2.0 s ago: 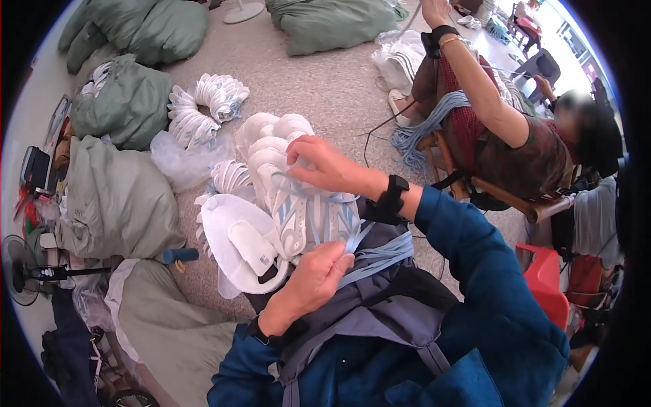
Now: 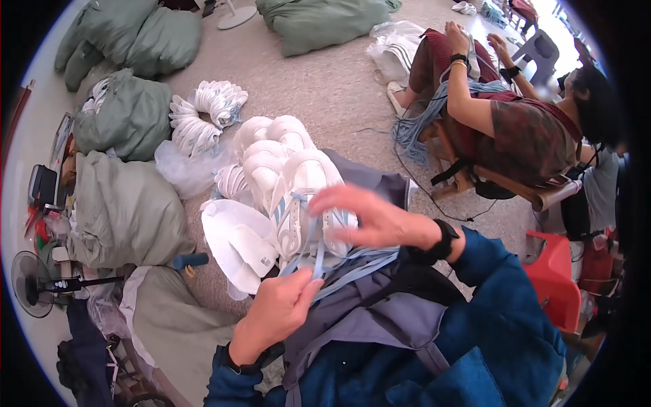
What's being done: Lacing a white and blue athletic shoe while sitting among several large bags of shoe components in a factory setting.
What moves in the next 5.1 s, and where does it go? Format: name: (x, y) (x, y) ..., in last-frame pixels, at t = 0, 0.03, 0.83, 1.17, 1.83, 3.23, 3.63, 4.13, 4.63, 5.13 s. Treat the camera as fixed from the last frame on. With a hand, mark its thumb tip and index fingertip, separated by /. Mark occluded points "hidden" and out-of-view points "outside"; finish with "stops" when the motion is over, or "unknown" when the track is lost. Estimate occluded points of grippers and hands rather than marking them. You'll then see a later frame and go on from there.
light blue shoelace: (318, 254) (321, 258) (334, 231) (333, 232) (327, 230) (328, 263) (327, 263) (313, 257) (318, 236) (323, 236)
left hand: (320, 284)/(308, 288) (321, 284)/(309, 287) (339, 250)/(329, 251) (339, 250)/(329, 250) (332, 251)/(322, 252) (344, 300)/(352, 306) (330, 291)/(333, 294) (310, 279)/(320, 281) (316, 252)/(321, 258) (324, 257)/(329, 260)
right hand: (333, 233)/(323, 222) (331, 254)/(317, 243) (350, 206)/(333, 198) (339, 207)/(336, 201) (344, 199)/(338, 190) (319, 152)/(321, 144) (331, 199)/(332, 194) (325, 198)/(324, 191) (321, 193)/(329, 196) (310, 197)/(309, 193)

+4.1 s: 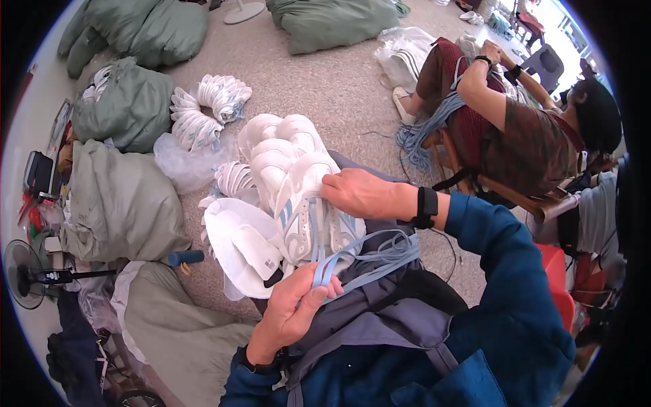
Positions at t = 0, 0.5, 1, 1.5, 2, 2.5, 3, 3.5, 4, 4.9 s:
white and blue athletic shoe: (316, 209) (317, 209) (314, 210) (317, 212) (318, 212) (320, 212) (323, 209) (330, 189) (346, 215) (329, 214)
light blue shoelace: (323, 263) (328, 240) (333, 241) (336, 242) (341, 256) (348, 282) (353, 273) (383, 241) (421, 260) (267, 183)
left hand: (324, 286)/(333, 287) (327, 258)/(331, 264) (336, 263)/(339, 265) (339, 266)/(338, 270) (347, 275)/(346, 281) (368, 318)/(361, 324) (379, 309)/(365, 300) (406, 269)/(395, 274) (397, 296)/(397, 290) (237, 70)/(271, 111)
right hand: (335, 202)/(335, 195) (330, 197)/(338, 200) (320, 201)/(319, 196) (309, 194)/(314, 195) (301, 161)/(310, 153) (299, 162)/(310, 154) (361, 218)/(354, 202) (324, 210)/(314, 202) (315, 228)/(306, 203) (323, 279)/(311, 270)

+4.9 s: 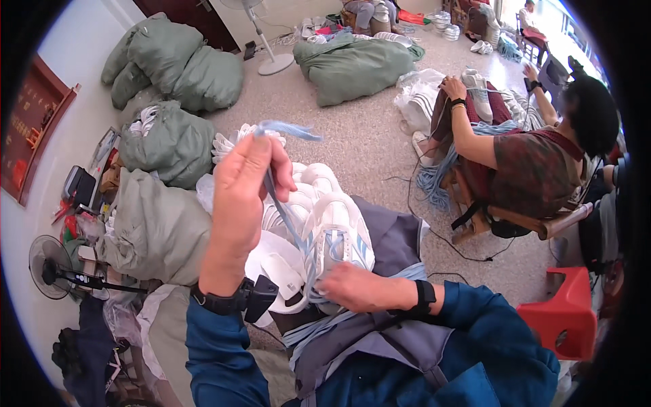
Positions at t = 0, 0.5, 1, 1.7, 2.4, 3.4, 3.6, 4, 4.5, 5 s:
white and blue athletic shoe: (338, 239) (333, 234) (333, 234) (333, 234) (331, 247) (329, 249) (327, 246) (324, 246) (323, 244) (328, 239)
light blue shoelace: (285, 209) (307, 219) (297, 255) (289, 301) (272, 327) (309, 279) (315, 256) (328, 248) (330, 245) (332, 239)
left hand: (261, 137)/(280, 159) (305, 189)/(316, 207) (287, 187)/(303, 196) (186, 248)/(197, 226) (66, 359)/(64, 349) (182, 307)/(178, 297) (308, 272)/(299, 256) (332, 257)/(321, 236) (324, 255)/(317, 234) (323, 254)/(322, 230)
right hand: (333, 297)/(323, 288) (310, 234)/(302, 247) (310, 301)/(310, 310) (322, 316)/(312, 313) (362, 240)/(356, 234) (336, 228)/(335, 224) (332, 226)/(333, 223) (332, 225)/(333, 222) (333, 229)/(337, 227) (343, 231)/(343, 227)

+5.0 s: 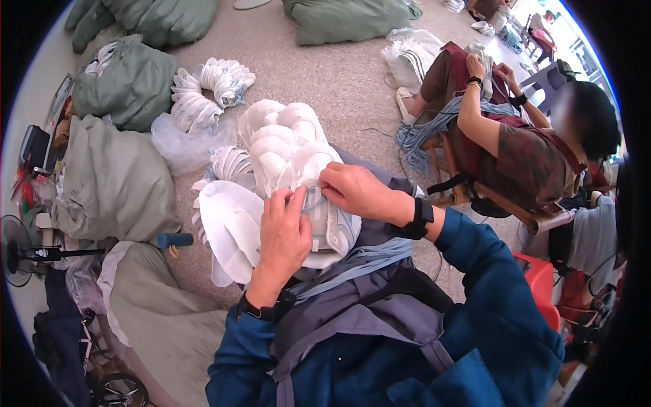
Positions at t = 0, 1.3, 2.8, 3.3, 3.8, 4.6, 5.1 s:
light blue shoelace: (313, 198) (308, 212) (315, 209) (318, 200) (319, 196) (316, 191) (318, 199)
left hand: (303, 217)/(302, 188) (303, 244)/(303, 236) (313, 246)/(311, 246) (203, 215)/(206, 222) (182, 233)/(187, 237) (135, 333)/(138, 333) (249, 219)/(251, 210)
right hand: (328, 190)/(328, 185) (345, 156)/(346, 146) (345, 206)/(335, 211) (376, 222)/(373, 230) (472, 242)/(477, 252) (517, 251)/(518, 244) (360, 209)/(358, 208)

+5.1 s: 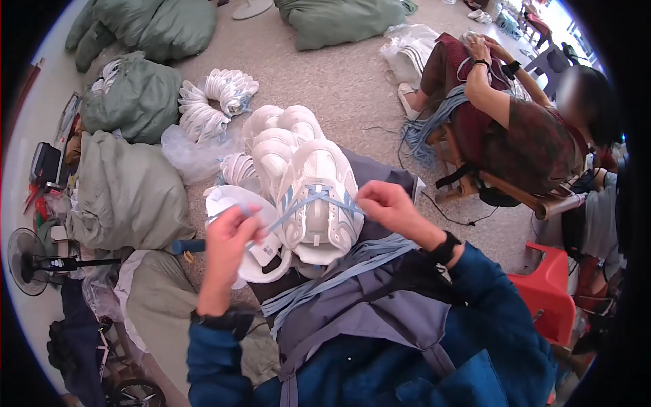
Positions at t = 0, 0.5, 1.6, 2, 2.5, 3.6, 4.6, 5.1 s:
light blue shoelace: (316, 196) (317, 198) (318, 198) (308, 200) (303, 199) (283, 207) (316, 195) (299, 203)
left hand: (252, 220)/(253, 211) (297, 189)/(291, 187) (309, 209)/(300, 202) (332, 230)/(323, 215) (329, 228)/(322, 204) (155, 242)/(162, 218) (311, 211)/(310, 206) (257, 249)/(254, 250)
right hand: (359, 204)/(358, 203) (354, 188)/(352, 192) (344, 199)/(342, 197) (344, 197)/(343, 194) (332, 195)/(335, 191) (330, 206)/(333, 195) (336, 205)/(341, 200) (339, 216)/(345, 205)

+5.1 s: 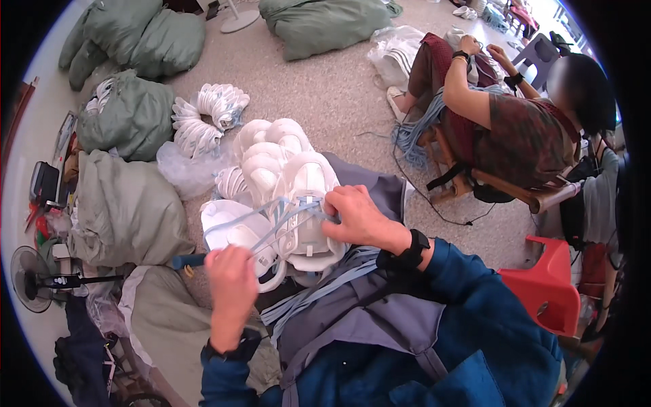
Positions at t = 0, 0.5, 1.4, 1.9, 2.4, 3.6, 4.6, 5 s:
light blue shoelace: (290, 214) (283, 222) (295, 202) (289, 199) (288, 201) (305, 201) (319, 210) (311, 210)
left hand: (251, 260)/(249, 261) (225, 348)/(219, 346) (295, 219)/(290, 198) (284, 209)/(286, 198) (284, 205)/(283, 200) (284, 192)/(286, 192) (293, 215)/(291, 205) (292, 218)/(290, 202)
right hand: (330, 225)/(335, 213) (327, 223)/(327, 203) (324, 218)/(315, 206) (306, 218)/(300, 206) (302, 210)/(300, 202) (331, 206)/(339, 204) (379, 212)/(380, 196) (328, 220)/(330, 209)

